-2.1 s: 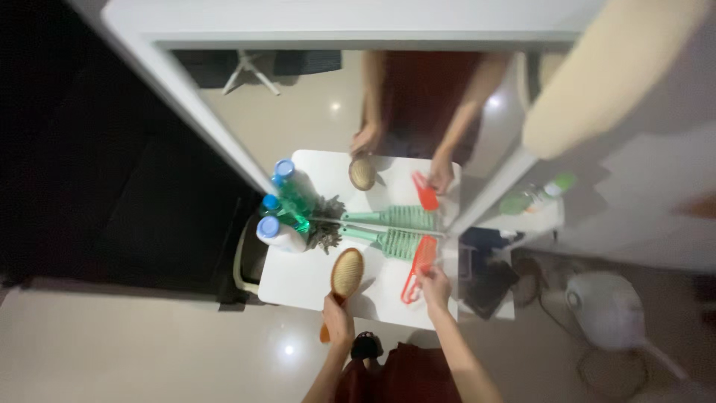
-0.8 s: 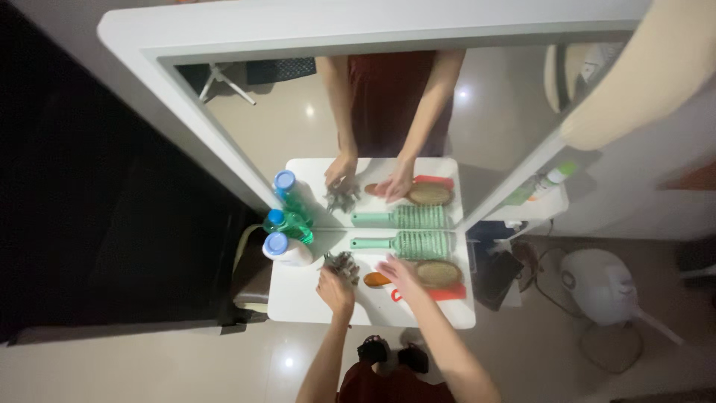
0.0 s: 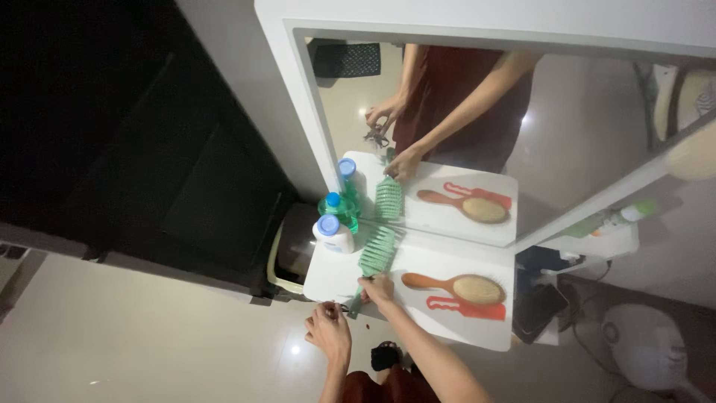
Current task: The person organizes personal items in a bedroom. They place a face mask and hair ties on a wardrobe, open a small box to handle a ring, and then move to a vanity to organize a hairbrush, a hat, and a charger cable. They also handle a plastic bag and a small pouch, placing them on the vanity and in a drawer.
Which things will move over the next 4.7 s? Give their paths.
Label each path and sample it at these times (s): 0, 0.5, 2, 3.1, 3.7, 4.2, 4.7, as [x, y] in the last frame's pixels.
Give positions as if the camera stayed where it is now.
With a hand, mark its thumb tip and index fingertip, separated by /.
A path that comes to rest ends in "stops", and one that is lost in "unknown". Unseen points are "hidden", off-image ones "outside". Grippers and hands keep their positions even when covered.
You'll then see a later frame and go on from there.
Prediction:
wooden oval hairbrush: [461, 288] [461, 288] [389, 275] [385, 271] [385, 271] [385, 271] hidden
red plastic comb: [468, 308] [468, 308] [468, 308] [408, 269] [403, 268] [403, 268] hidden
bunch of metal keys: [336, 310] [357, 325] [368, 338] [390, 338] [424, 320] outside outside
left hand: [339, 307]/[333, 308] [357, 320]/[353, 321] [370, 334]/[365, 335] [391, 330]/[384, 329] [432, 319]/[424, 318] outside outside
right hand: [358, 278]/[360, 286] [381, 276]/[388, 272] [390, 297]/[377, 287] [395, 294]/[409, 265] [423, 325]/[421, 290] outside/[588, 389] outside

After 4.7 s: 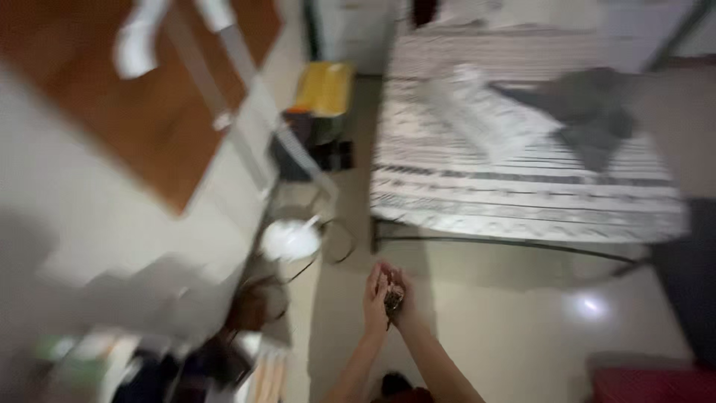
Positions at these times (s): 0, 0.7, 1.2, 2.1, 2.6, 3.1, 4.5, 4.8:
bunch of metal keys: [393, 299] [607, 265] [675, 257] outside outside outside outside outside
left hand: [384, 278]/[382, 266] [627, 258]/[622, 247] [691, 246]/[685, 240] outside outside outside outside outside
right hand: [404, 274]/[384, 268] [610, 265]/[606, 259] [673, 264]/[673, 262] outside outside outside outside outside

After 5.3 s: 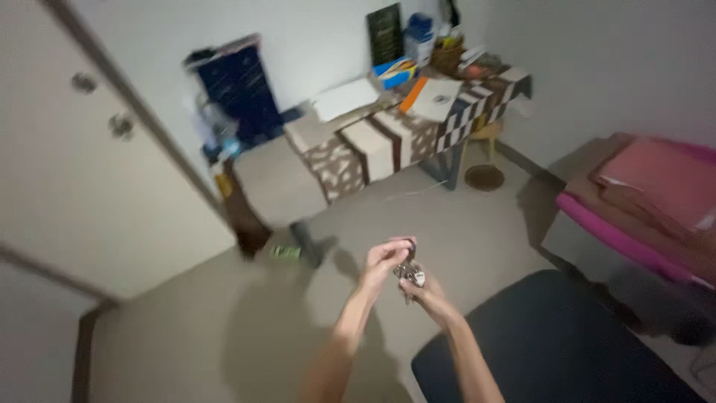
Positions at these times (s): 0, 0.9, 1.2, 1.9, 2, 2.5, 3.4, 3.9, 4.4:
bunch of metal keys: [409, 270] [454, 95] [451, 72] [475, 49] [475, 48] [474, 38] [468, 48] [469, 47] [476, 40]
shallow round wicker basket: [479, 67] [479, 67] [479, 67] [479, 67] [479, 67] [479, 67] [479, 67] [479, 67] [462, 44]
left hand: [406, 250]/[413, 244] [444, 119]/[443, 121] [442, 94]/[442, 97] [436, 94]/[434, 87] [437, 95]/[435, 90] [438, 96]/[439, 85] [438, 89]/[437, 85] [444, 86]/[441, 82] [421, 95]/[415, 97]
right hand: [400, 280]/[403, 265] [440, 133]/[436, 135] [437, 106]/[433, 110] [460, 75]/[455, 82] [460, 72]/[456, 81] [456, 71]/[452, 79] [446, 85]/[450, 96] [449, 91]/[450, 90] [458, 58]/[463, 56]

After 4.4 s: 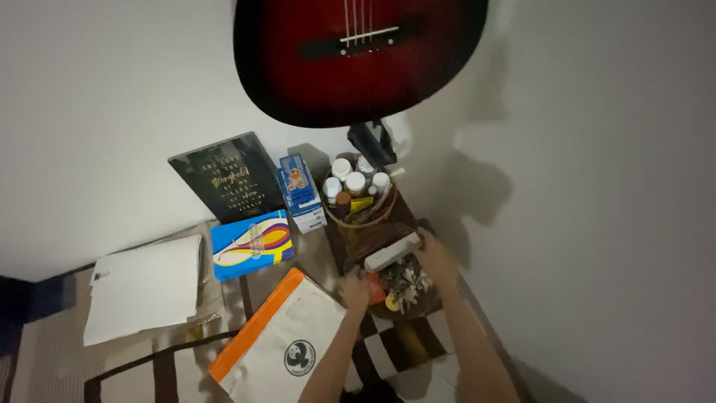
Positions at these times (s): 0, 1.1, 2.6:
shallow round wicker basket: [395, 275] [399, 281] [422, 261]
white book with orange spine: [282, 341] [282, 341] [304, 329]
left hand: [363, 268]/[358, 264] [355, 290]/[349, 291] [282, 302]/[284, 296]
right hand: [409, 245]/[421, 231] [444, 271]/[451, 270] [336, 317]/[353, 291]

